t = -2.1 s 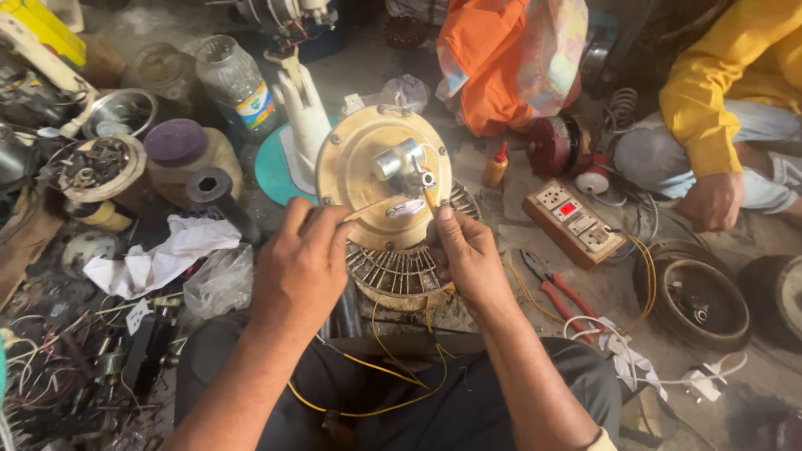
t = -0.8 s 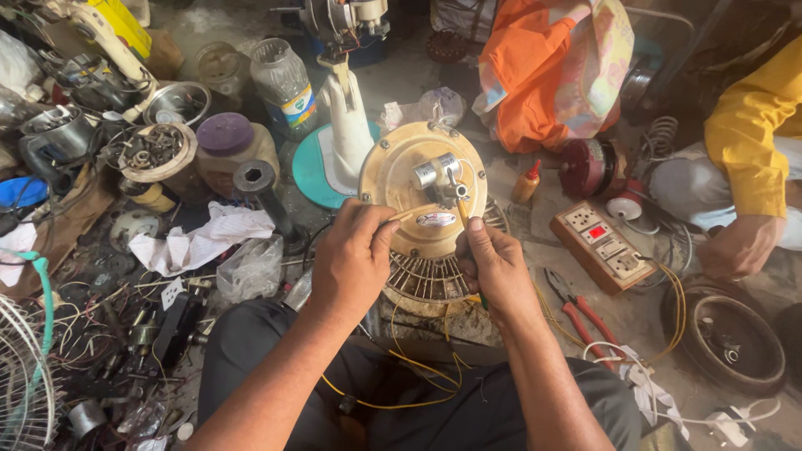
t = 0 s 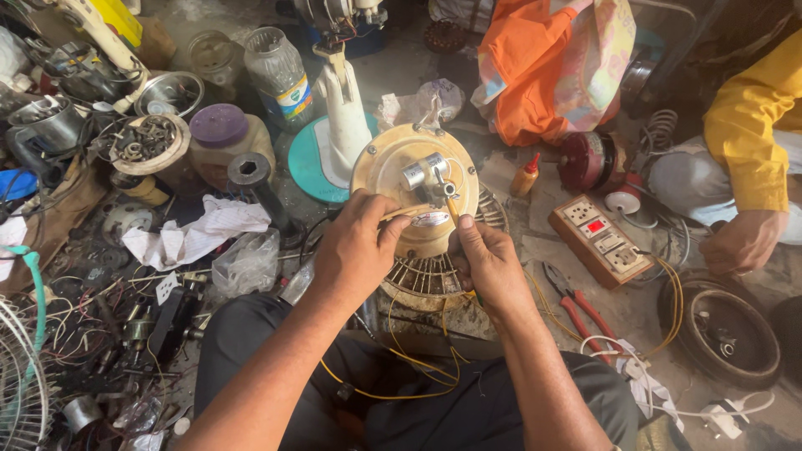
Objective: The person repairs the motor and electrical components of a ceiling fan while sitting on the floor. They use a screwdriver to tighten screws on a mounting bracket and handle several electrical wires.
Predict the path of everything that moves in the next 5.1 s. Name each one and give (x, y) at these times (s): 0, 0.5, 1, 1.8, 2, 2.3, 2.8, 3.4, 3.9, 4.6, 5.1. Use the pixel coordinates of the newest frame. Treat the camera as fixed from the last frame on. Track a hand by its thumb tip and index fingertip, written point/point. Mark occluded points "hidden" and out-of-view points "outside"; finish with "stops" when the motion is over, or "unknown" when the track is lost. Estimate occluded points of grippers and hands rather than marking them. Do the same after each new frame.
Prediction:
cream ceiling fan motor with capacitor: (415, 188) (403, 200) (401, 202) (401, 201) (399, 202) (400, 200) (399, 202) (398, 203) (399, 204) (403, 210) (404, 211)
thin yellow test lead wire: (403, 210) (390, 221) (387, 227) (390, 227) (392, 230) (396, 229) (398, 227) (399, 230) (397, 231) stops
yellow and green test probe: (455, 213) (443, 217) (438, 222) (437, 222) (438, 224) (445, 221) (442, 223) (440, 224) (438, 225) (434, 230) (431, 229)
left hand: (406, 219)/(391, 210) (396, 224)/(383, 220) (393, 230)/(383, 228) (392, 231)/(383, 227) (394, 235)/(385, 232) (399, 234)/(389, 231) (397, 235)/(388, 230) (397, 236)/(389, 231) (395, 237)/(386, 232) stops
right hand: (466, 217)/(452, 250) (454, 222)/(445, 257) (450, 226)/(443, 262) (448, 227)/(441, 262) (449, 229)/(441, 261) (454, 227)/(444, 258) (452, 227)/(443, 260) (451, 228)/(442, 263) (449, 232)/(440, 266) (444, 235)/(437, 270) (443, 236)/(435, 269)

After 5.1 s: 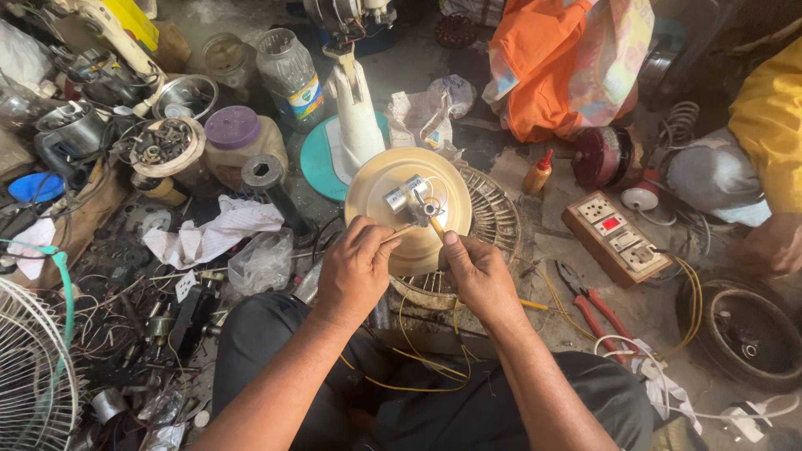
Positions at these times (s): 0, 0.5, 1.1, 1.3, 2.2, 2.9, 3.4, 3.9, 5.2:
cream ceiling fan motor with capacitor: (409, 210) (405, 212) (407, 215) (407, 216) (404, 225) stops
yellow and green test probe: (437, 228) (435, 229) (436, 232) (435, 232) (431, 239) (434, 248) stops
left hand: (396, 239)/(389, 235) (394, 240)/(393, 234) (394, 243)/(389, 240) (394, 245)/(389, 241) (390, 251)/(384, 247) (387, 255)/(383, 247) stops
right hand: (449, 235)/(441, 268) (446, 235)/(439, 270) (446, 238)/(440, 271) (446, 239)/(440, 272) (440, 245)/(438, 277) (424, 262)/(431, 269) stops

